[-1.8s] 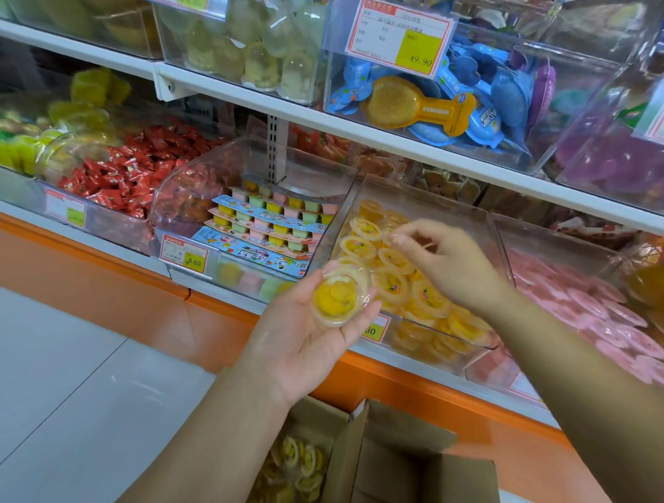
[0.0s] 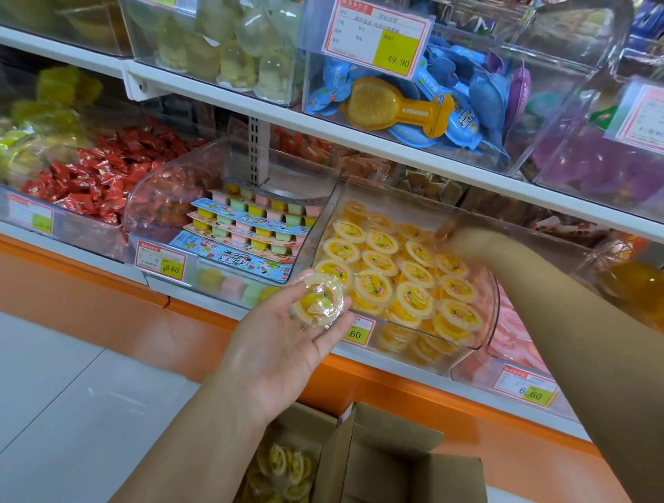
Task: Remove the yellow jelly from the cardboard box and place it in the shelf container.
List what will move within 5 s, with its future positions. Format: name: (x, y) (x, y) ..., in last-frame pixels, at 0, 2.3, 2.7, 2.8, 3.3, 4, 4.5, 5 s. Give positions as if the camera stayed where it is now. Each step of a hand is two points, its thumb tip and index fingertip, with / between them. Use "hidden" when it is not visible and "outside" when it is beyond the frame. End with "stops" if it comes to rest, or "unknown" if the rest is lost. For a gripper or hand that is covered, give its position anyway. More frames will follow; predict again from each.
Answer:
yellow jelly cup: hidden hidden hidden hidden hidden hidden (235, 494) (252, 486)
left hand: (315, 283)/(324, 271) (258, 315)/(271, 308) (235, 478)/(243, 493) (226, 501)/outside unknown
right hand: (433, 245)/(437, 239) (414, 176)/(406, 180) (281, 456)/(264, 453) (257, 481)/(252, 474) (261, 448)/(279, 427) (231, 456)/(242, 470) (258, 448)/(247, 462) (301, 399)/(284, 434)

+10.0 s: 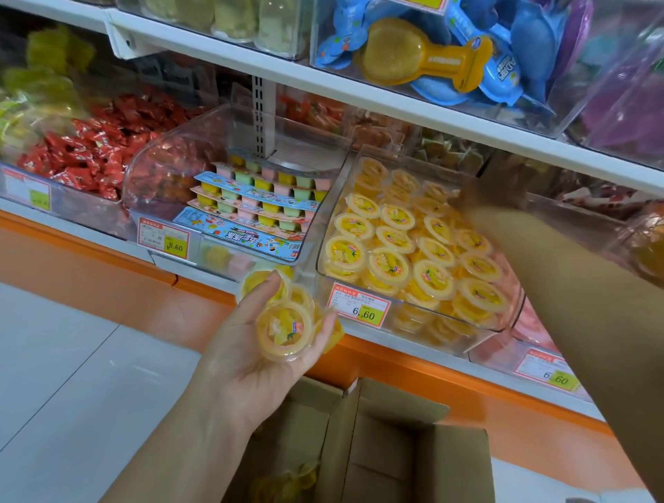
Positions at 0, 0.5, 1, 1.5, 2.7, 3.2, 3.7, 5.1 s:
yellow jelly cup: hidden hidden (316, 340) (325, 337) (268, 303) (280, 305) (290, 314) (314, 349)
yellow jelly cup: hidden hidden (295, 290) (304, 280) (248, 259) (260, 263) (271, 269) (396, 251)
yellow jelly cup: hidden hidden (335, 313) (352, 307) (281, 268) (298, 275) (307, 282) (334, 322)
yellow jelly cup: hidden hidden (363, 349) (380, 346) hidden (347, 239) stops

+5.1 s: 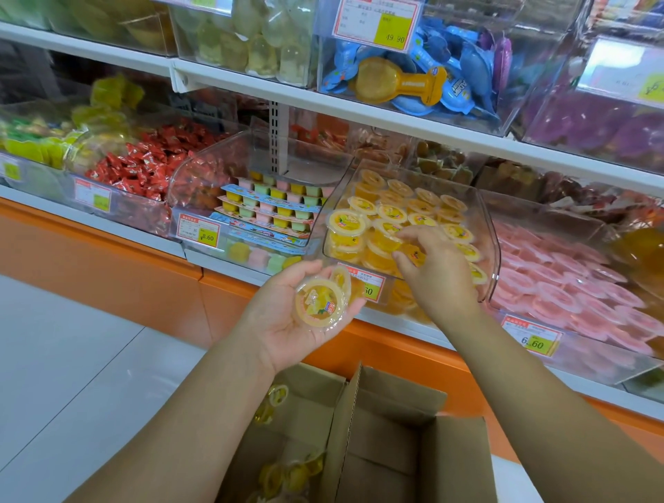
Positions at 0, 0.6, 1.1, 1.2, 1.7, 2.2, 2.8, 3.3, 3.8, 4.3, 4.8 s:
yellow jelly cup: (321, 303) (325, 302) (347, 305) (347, 304) (336, 308) (342, 302) (485, 236) (469, 256) stops
yellow jelly cup: (336, 281) (342, 281) (372, 289) (382, 284) (427, 241) stops
left hand: (332, 263)/(345, 266) (339, 264)/(351, 267) (362, 271)/(374, 265) (364, 271)/(373, 264) (354, 277)/(355, 274) (352, 266)/(365, 272) (357, 258)/(386, 271) (365, 279)/(379, 285) (378, 234)/(380, 196) (386, 240)/(393, 216) (380, 243)/(383, 201)
right hand: (396, 252)/(398, 233) (395, 255)/(396, 223) (372, 275)/(378, 285) (401, 259)/(401, 273) (447, 244)/(446, 241) (446, 235)/(441, 241) (492, 241)/(485, 249) (493, 241)/(485, 247) (411, 252)/(412, 219) (418, 252)/(414, 226) (421, 260)/(426, 223)

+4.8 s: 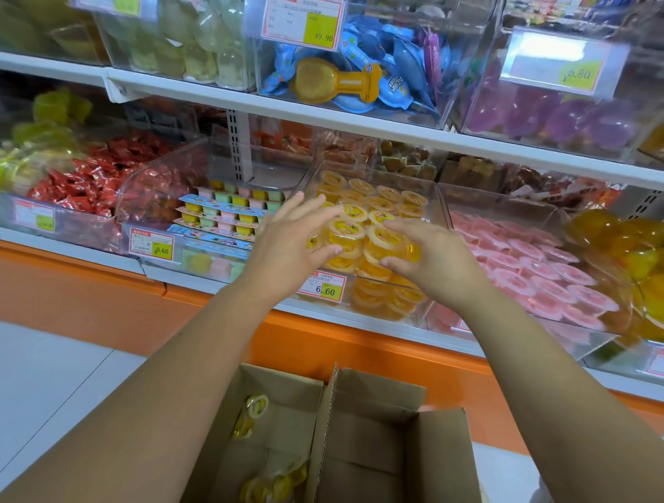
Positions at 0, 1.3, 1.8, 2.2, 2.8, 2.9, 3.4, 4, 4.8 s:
yellow jelly cup: hidden hidden hidden hidden (232, 485) (225, 482) (212, 454) (271, 386) (268, 340)
yellow jelly cup: hidden hidden hidden hidden (250, 442) (252, 431) (262, 386) (322, 315) (299, 269)
yellow jelly cup: hidden hidden hidden hidden (257, 435) (262, 426) (274, 388) (347, 315) (317, 263)
yellow jelly cup: hidden hidden (266, 500) (255, 499) (274, 457) (281, 454) (299, 428) (385, 361) (352, 302)
left hand: (335, 242)/(335, 200) (237, 464)/(235, 469) (236, 462)/(237, 485) (240, 456)/(248, 474) (255, 425)/(259, 423) (255, 421)/(261, 415) (262, 376)/(284, 361) (324, 293)/(350, 315) (280, 242)/(313, 265)
right hand: (379, 256)/(382, 219) (258, 461)/(273, 466) (261, 456)/(256, 485) (254, 462)/(245, 492) (272, 430)/(265, 437) (279, 423)/(270, 424) (294, 362)/(287, 339) (364, 296)/(346, 290) (337, 258)/(340, 261)

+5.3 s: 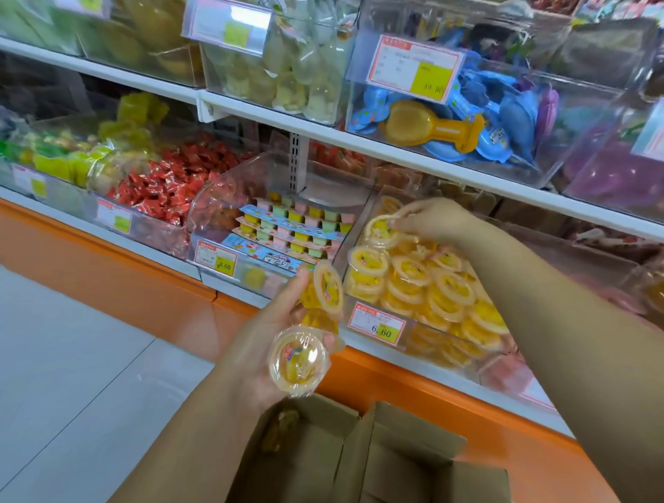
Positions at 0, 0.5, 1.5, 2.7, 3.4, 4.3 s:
yellow jelly cup: (299, 361) (288, 354) (300, 362) (316, 369) (361, 385) (357, 377)
yellow jelly cup: (323, 289) (312, 288) (327, 296) (345, 304) (401, 316) (497, 277)
left hand: (315, 267)/(339, 296) (309, 266)/(331, 295) (318, 276)/(338, 292) (339, 287)/(361, 308) (379, 283)/(407, 313) (380, 319)/(394, 328)
right hand: (387, 221)/(390, 222) (384, 224)/(392, 228) (409, 225)/(419, 226) (447, 257)/(447, 257) (410, 295)/(398, 288) (510, 269)/(528, 288)

